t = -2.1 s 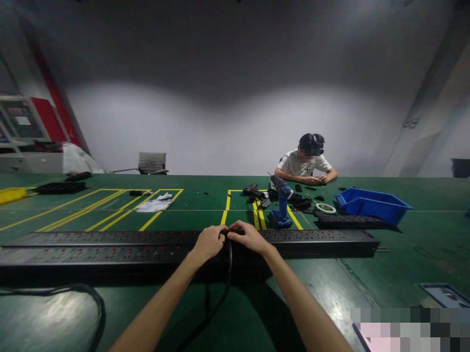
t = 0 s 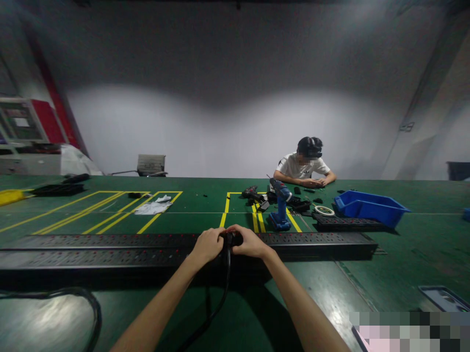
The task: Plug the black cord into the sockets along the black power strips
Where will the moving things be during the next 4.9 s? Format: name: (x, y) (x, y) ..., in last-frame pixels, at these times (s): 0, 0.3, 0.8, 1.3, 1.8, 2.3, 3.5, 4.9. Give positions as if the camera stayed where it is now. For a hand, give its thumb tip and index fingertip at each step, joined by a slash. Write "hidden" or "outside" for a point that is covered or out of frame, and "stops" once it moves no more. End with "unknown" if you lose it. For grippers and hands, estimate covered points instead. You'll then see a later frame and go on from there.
black power cord with plug: (230, 239) (231, 236) (232, 237) (234, 234) (251, 247) (254, 264) (236, 291) (236, 291)
right hand: (232, 248)/(227, 231) (229, 242)/(228, 230) (233, 246)/(229, 231) (233, 241)/(232, 226) (259, 256)/(243, 245) (265, 279)/(247, 264) (244, 240)/(239, 234) (270, 225)/(274, 231)

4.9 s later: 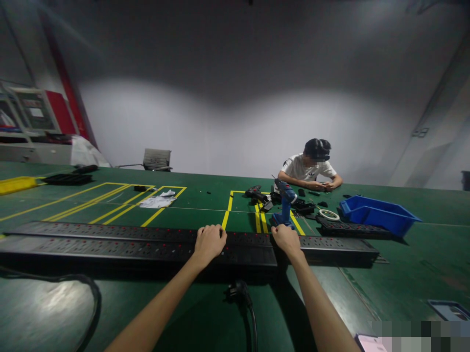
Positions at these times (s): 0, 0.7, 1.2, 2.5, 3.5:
black power cord with plug: (238, 290) (238, 290) (238, 290) (244, 294) (223, 234)
left hand: (225, 230)/(223, 233) (222, 230)/(219, 232) (220, 231)/(219, 233) (247, 319)/(260, 290) (233, 233)/(239, 223)

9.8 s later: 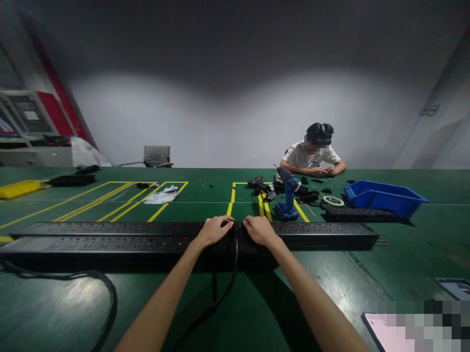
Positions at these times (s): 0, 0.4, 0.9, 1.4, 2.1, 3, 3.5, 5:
right hand: (244, 220)/(246, 223) (244, 220)/(250, 226) (244, 220)/(250, 226) (244, 220)/(250, 226) (245, 225)/(237, 221) (237, 232)/(234, 221) (236, 232)/(237, 223) (237, 230)/(233, 223)

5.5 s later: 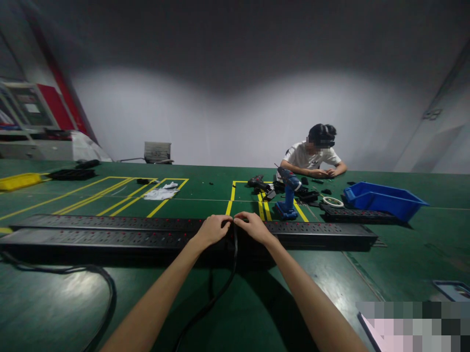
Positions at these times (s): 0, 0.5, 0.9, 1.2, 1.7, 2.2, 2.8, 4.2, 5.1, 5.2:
right hand: (237, 219)/(234, 217) (238, 223)/(234, 219) (234, 233)/(231, 221) (234, 231)/(231, 220) (238, 232)/(233, 220) (236, 222)/(234, 220) (233, 233)/(233, 221) (234, 236)/(232, 221) (239, 221)/(234, 216) (237, 220)/(235, 218)

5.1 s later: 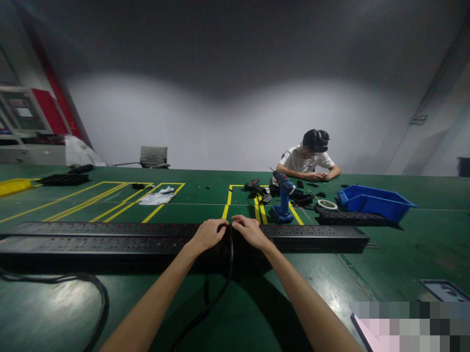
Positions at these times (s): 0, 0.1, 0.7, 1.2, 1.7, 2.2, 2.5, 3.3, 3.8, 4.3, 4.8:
right hand: (234, 225)/(230, 220) (233, 224)/(230, 222) (234, 237)/(229, 224) (232, 233)/(229, 225) (234, 233)/(229, 223) (235, 231)/(231, 224) (234, 226)/(229, 225) (235, 235)/(227, 224) (230, 239)/(224, 224) (232, 235)/(225, 224) (229, 229)/(226, 223)

